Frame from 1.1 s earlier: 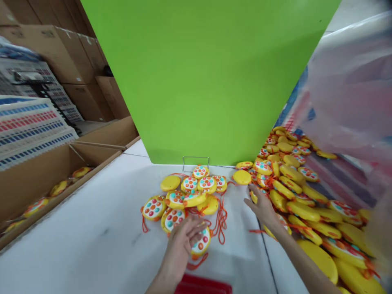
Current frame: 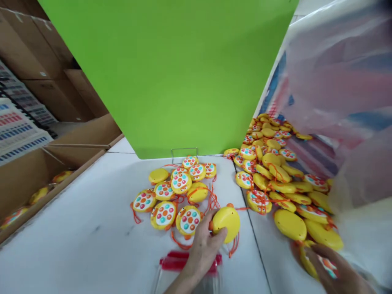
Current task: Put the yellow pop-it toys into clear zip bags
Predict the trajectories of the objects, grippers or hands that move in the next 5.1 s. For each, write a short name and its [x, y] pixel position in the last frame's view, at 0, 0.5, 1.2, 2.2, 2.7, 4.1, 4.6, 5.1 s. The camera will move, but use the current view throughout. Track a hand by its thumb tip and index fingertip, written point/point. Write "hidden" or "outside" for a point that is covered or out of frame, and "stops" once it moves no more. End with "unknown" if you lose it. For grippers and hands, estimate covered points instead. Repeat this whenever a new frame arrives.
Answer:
yellow duck pop-it toy: [225, 224] [246, 242] [247, 251] [247, 256] [245, 257] [243, 261] [244, 255] [242, 256]
left hand: [226, 229]/[222, 213] [243, 243]/[240, 228] [243, 255]/[242, 235] [245, 264]/[244, 239] [243, 265]/[245, 241] [241, 268]/[243, 240] [233, 266]/[236, 241] [238, 268]/[239, 246]
right hand: [307, 254]/[307, 243] outside [280, 275]/[278, 258] [255, 264]/[255, 274] [254, 266]/[255, 277] [254, 267]/[260, 283] unknown

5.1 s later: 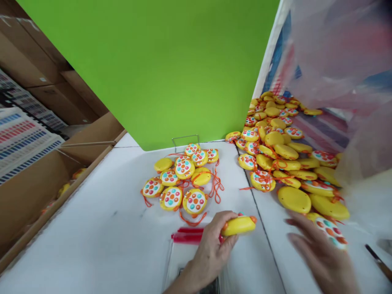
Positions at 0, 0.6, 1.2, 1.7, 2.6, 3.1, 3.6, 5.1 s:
yellow duck pop-it toy: [238, 225] [237, 238] [176, 187] [182, 188] stops
yellow duck pop-it toy: [327, 230] [327, 230] [305, 227] [292, 226] [238, 225] [236, 226] [198, 169] [198, 169]
yellow duck pop-it toy: [294, 199] [294, 199] [294, 199] [294, 199] [294, 199] [294, 199] [282, 198] [162, 183]
left hand: [238, 237]/[239, 219] [234, 245]/[238, 232] [195, 201]/[195, 188] [237, 233]/[237, 227] [242, 239]/[232, 209] [235, 240]/[227, 205] [205, 205]/[198, 191] [203, 198]/[207, 197]
right hand: [292, 239]/[294, 219] [235, 244]/[237, 235] unknown

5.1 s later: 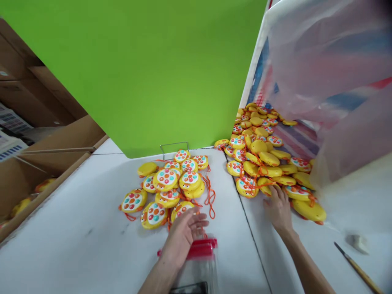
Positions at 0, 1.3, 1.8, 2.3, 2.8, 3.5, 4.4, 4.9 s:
yellow duck pop-it toy: [268, 187] [226, 236] [224, 238] [196, 179] stops
yellow duck pop-it toy: hidden hidden hidden hidden [225, 257] outside [157, 201] [157, 201]
yellow duck pop-it toy: [247, 186] [247, 186] [247, 186] [247, 186] [247, 186] [247, 186] [227, 188] [207, 234]
left hand: [193, 209]/[197, 208] [223, 229]/[223, 229] [215, 233]/[218, 227] unknown
right hand: [265, 196]/[269, 185] [232, 232]/[227, 219] [226, 236]/[227, 219] unknown

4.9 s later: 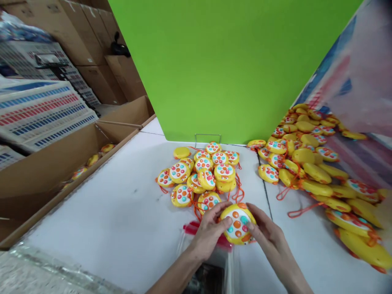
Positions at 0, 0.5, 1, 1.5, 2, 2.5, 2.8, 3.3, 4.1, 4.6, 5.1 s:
yellow duck pop-it toy: [237, 223] [235, 230] [234, 206] [233, 189] stops
yellow duck pop-it toy: [268, 173] [268, 173] [268, 173] [263, 192] [235, 228] [234, 229] [232, 229] [205, 184] [212, 182] stops
yellow duck pop-it toy: [364, 250] [364, 250] [364, 250] [364, 250] [364, 250] [364, 250] [364, 250] [364, 250] [342, 239] [253, 230] [244, 234]
left hand: [233, 219]/[233, 205] [236, 232]/[236, 214] unknown
right hand: [248, 225]/[246, 205] [245, 230]/[240, 219] [259, 184]/[259, 176] [265, 188]/[263, 188] [254, 226]/[250, 213] [245, 234]/[241, 226] [245, 232]/[240, 229] [288, 231]/[291, 224] [335, 239]/[340, 231] [267, 234]/[260, 225] [260, 236]/[252, 227]

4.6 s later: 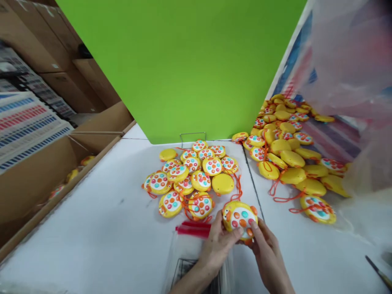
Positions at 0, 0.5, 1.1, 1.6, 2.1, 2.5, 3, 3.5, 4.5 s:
yellow duck pop-it toy: [239, 220] [232, 227] [219, 220] [219, 213] [236, 236] [198, 175] [203, 165] stops
yellow duck pop-it toy: [317, 208] [317, 208] [317, 208] [317, 208] [317, 208] [316, 204] [282, 219] [244, 228] [231, 230]
left hand: [239, 226]/[232, 209] [236, 242]/[225, 206] [215, 210]/[224, 222] [211, 205]/[220, 219] [231, 224]/[232, 238] [201, 184]/[209, 186] [244, 221]/[245, 218] [244, 236]/[239, 214] [234, 237]/[228, 213]
right hand: [253, 222]/[247, 214] [246, 225]/[240, 218] [259, 229]/[251, 222] [300, 217]/[303, 204] [235, 242]/[232, 232] [295, 206]/[310, 195] [278, 230]/[282, 203] [251, 228]/[252, 208] [243, 236]/[243, 211]

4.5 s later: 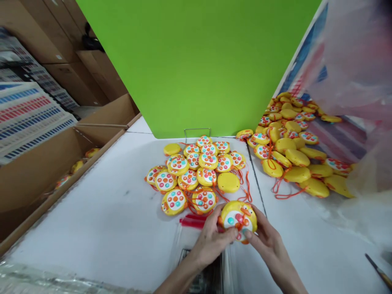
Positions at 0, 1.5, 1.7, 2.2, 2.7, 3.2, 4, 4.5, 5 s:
yellow duck pop-it toy: [238, 220] [212, 191] [212, 191] [208, 165] [233, 202] [233, 202] [233, 202] [233, 202] hidden
yellow duck pop-it toy: [314, 188] [314, 188] [296, 176] [301, 182] [243, 212] [244, 232] [214, 182] [195, 169] [195, 169]
yellow duck pop-it toy: [273, 167] [273, 167] [273, 167] [273, 167] [273, 167] [273, 167] [273, 167] [265, 178] [245, 212]
left hand: [239, 229]/[233, 206] [209, 192]/[215, 199] [210, 198]/[223, 198] [198, 174]/[212, 177] [238, 214]/[233, 196] [245, 238]/[241, 208] [210, 187]/[212, 184] [226, 201]/[229, 202] [241, 208]/[240, 198]
right hand: [248, 229]/[248, 206] [271, 206]/[272, 195] [295, 182]/[294, 173] [304, 187]/[301, 184] [253, 217]/[248, 202] [249, 219]/[240, 208] [258, 185]/[260, 178] [273, 177]/[269, 175] [260, 200]/[258, 183]

